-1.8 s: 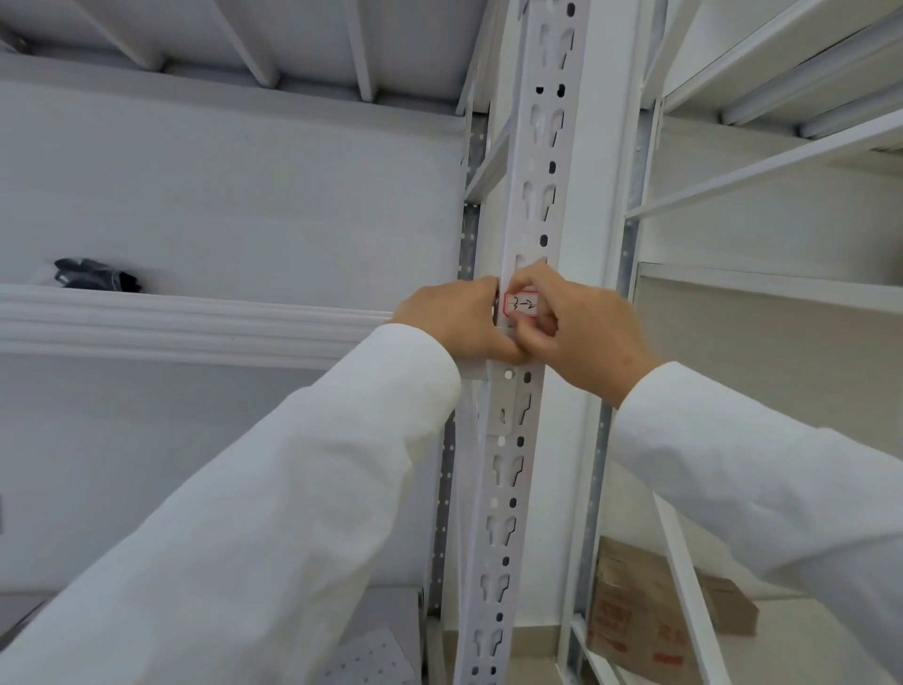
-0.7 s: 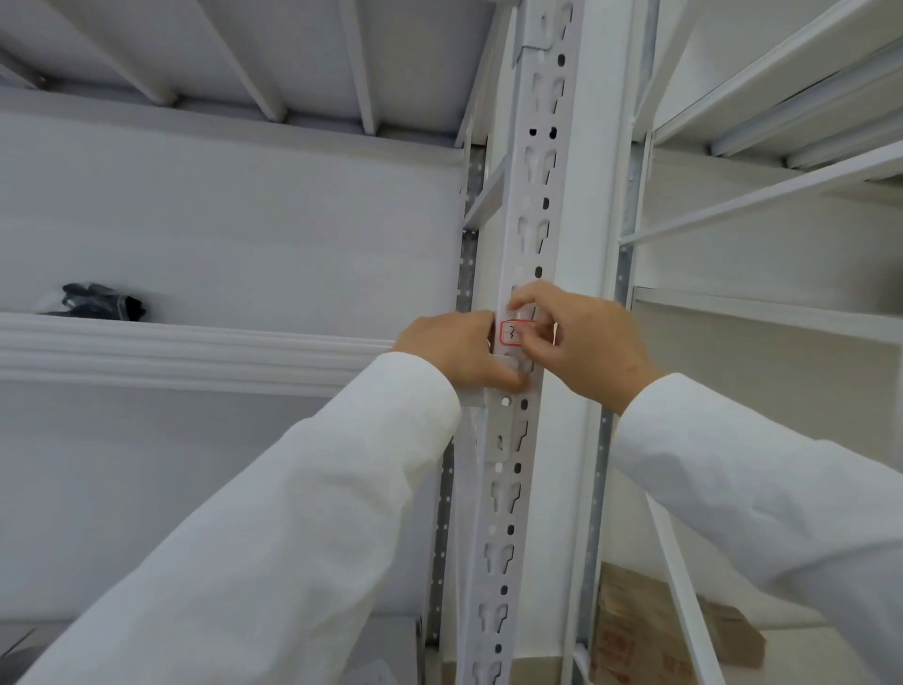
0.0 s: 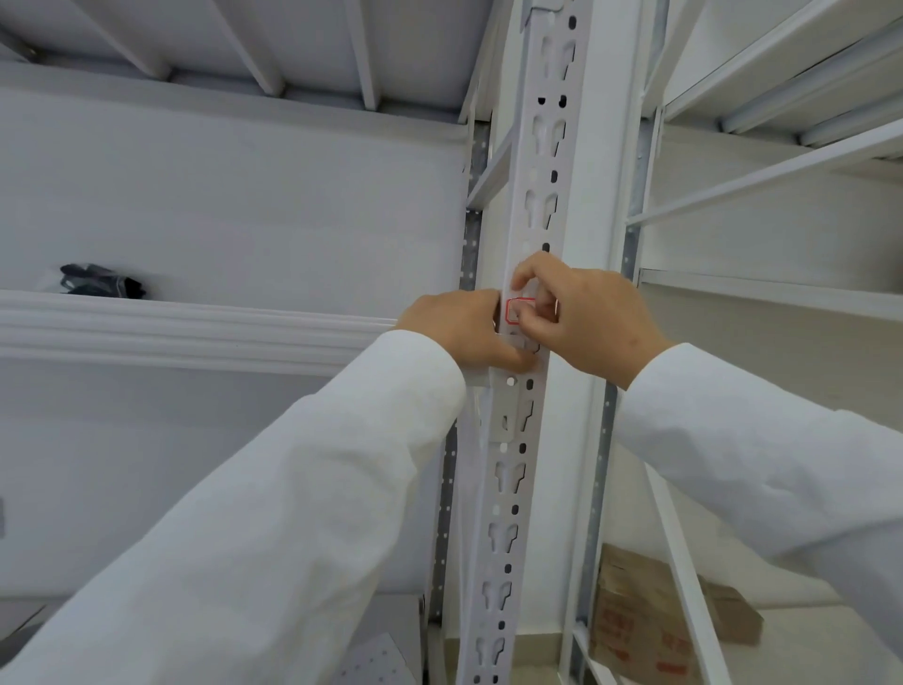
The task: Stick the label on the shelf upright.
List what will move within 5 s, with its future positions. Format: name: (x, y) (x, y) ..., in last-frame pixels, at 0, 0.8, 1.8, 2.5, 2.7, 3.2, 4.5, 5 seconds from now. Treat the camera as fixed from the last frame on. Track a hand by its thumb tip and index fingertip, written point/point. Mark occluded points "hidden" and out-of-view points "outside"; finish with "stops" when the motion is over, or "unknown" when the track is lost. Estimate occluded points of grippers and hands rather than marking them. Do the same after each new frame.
left hand: (537, 354)/(503, 328) (534, 353)/(498, 333) (536, 355)/(498, 335) (531, 354)/(500, 330) (528, 353)/(499, 327) (527, 349)/(501, 326) (518, 351)/(493, 324) (525, 355)/(496, 326)
right hand: (517, 301)/(518, 290) (530, 306)/(523, 291) (524, 294)/(536, 259) (516, 313)/(513, 252) (527, 303)/(514, 278) (518, 313)/(512, 256) (514, 310)/(506, 251) (511, 316)/(519, 250)

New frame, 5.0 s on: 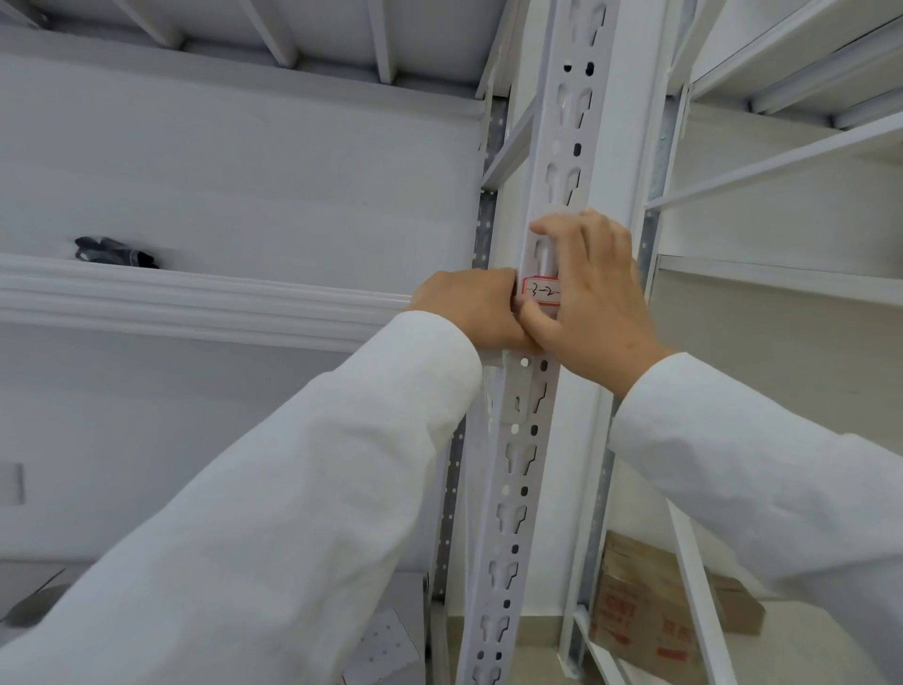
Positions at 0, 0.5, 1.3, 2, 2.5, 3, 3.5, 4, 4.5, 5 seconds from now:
right hand: (527, 295)/(537, 227) (533, 288)/(527, 234) (536, 291)/(547, 251) (541, 299)/(542, 263) (557, 284)/(541, 263) (530, 301)/(535, 299) (533, 289)/(539, 304) (540, 291)/(543, 296) (575, 278)/(569, 286) (565, 295)/(565, 288)

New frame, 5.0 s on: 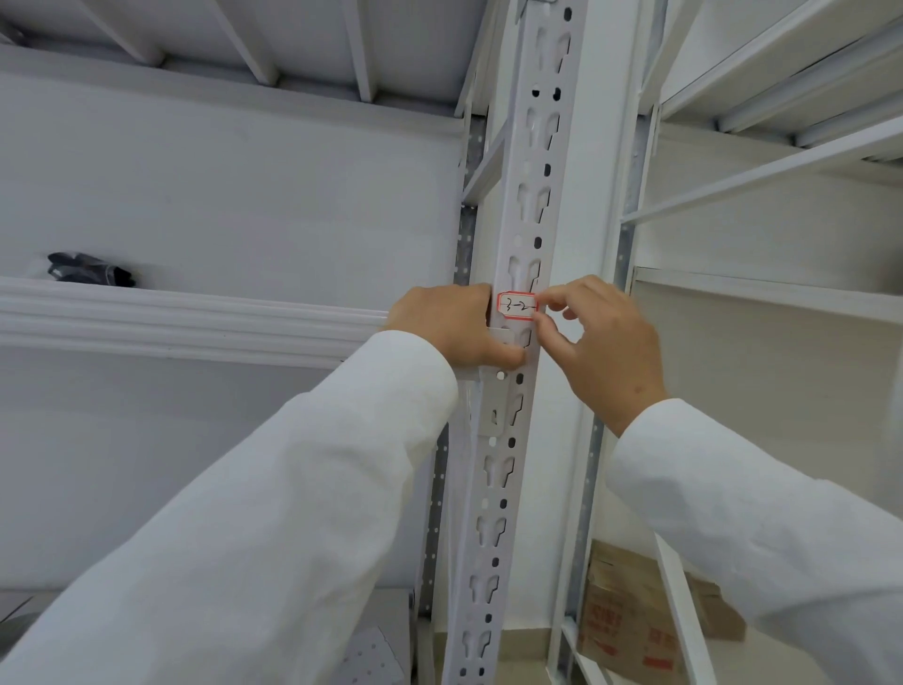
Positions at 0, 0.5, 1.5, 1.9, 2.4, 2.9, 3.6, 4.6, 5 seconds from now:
right hand: (539, 310)/(538, 303) (543, 303)/(531, 293) (540, 310)/(530, 300) (516, 321)/(527, 320) (532, 301)/(532, 299) (538, 286)/(537, 291) (545, 281)/(547, 287) (547, 286)/(548, 289) (540, 290)/(539, 295)

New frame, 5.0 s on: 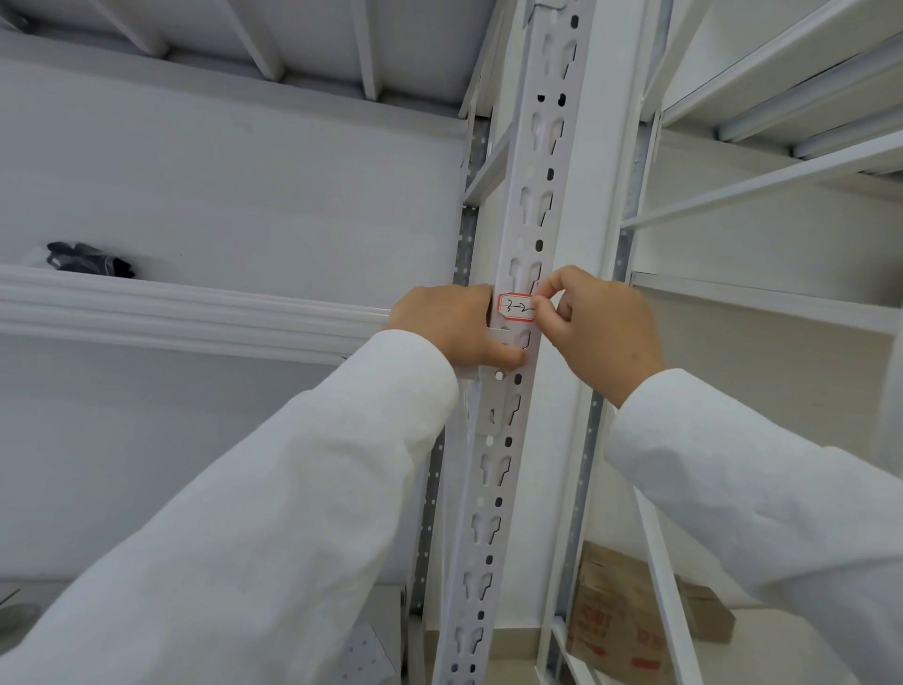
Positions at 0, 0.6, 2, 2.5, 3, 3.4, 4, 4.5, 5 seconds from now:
left hand: (524, 345)/(492, 316) (523, 347)/(493, 318) (527, 344)/(494, 316) (526, 343)/(491, 316) (526, 345)/(489, 318) (535, 301)/(483, 324) (524, 301)/(484, 325) (515, 301)/(484, 324) (486, 279)/(477, 311)
right hand: (541, 293)/(539, 298) (550, 296)/(551, 294) (538, 300)/(537, 300) (534, 305)/(532, 310) (533, 314)/(538, 316) (535, 306)/(534, 317) (535, 310)/(540, 323) (529, 309)/(530, 324) (525, 313)/(525, 325)

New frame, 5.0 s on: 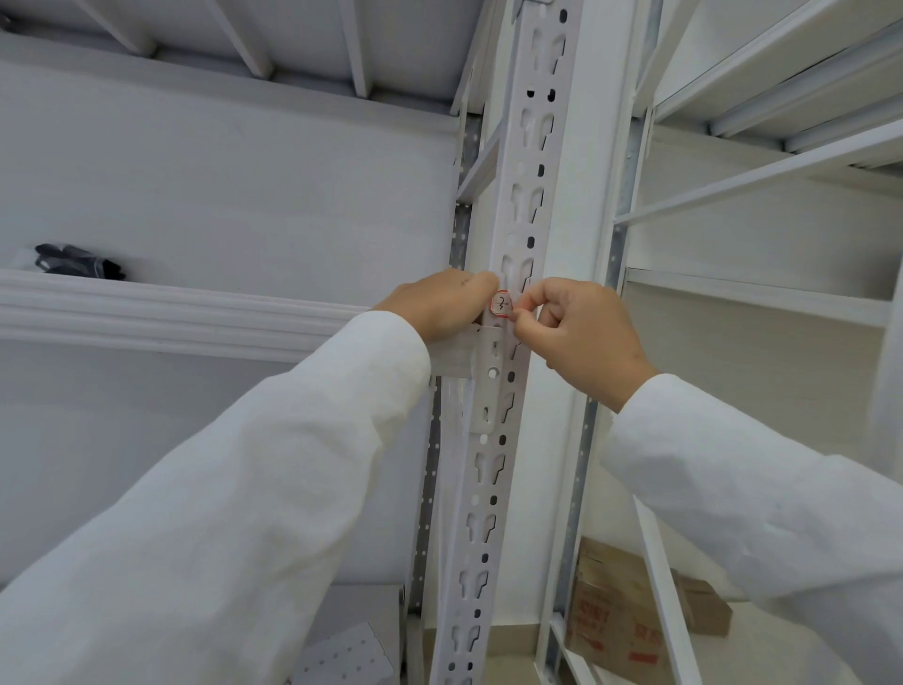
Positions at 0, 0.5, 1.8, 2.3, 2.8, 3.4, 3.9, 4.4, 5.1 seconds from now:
small white label with red border: (501, 304) (501, 304) (497, 306) (501, 337) (526, 315) (520, 314) (514, 315) (530, 306) (527, 304)
left hand: (477, 276)/(469, 309) (478, 279)/(468, 307) (490, 271)/(495, 325) (490, 269)/(494, 323) (498, 294)/(478, 320) (489, 298)/(465, 318) (486, 294)/(463, 316) (484, 290)/(463, 315) (478, 290)/(465, 304)
right hand: (517, 310)/(517, 322) (507, 306)/(523, 325) (505, 310)/(512, 323) (506, 347)/(516, 356) (544, 312)/(549, 325) (535, 312)/(538, 322) (525, 313)/(532, 327) (548, 305)/(550, 315) (547, 302)/(549, 315)

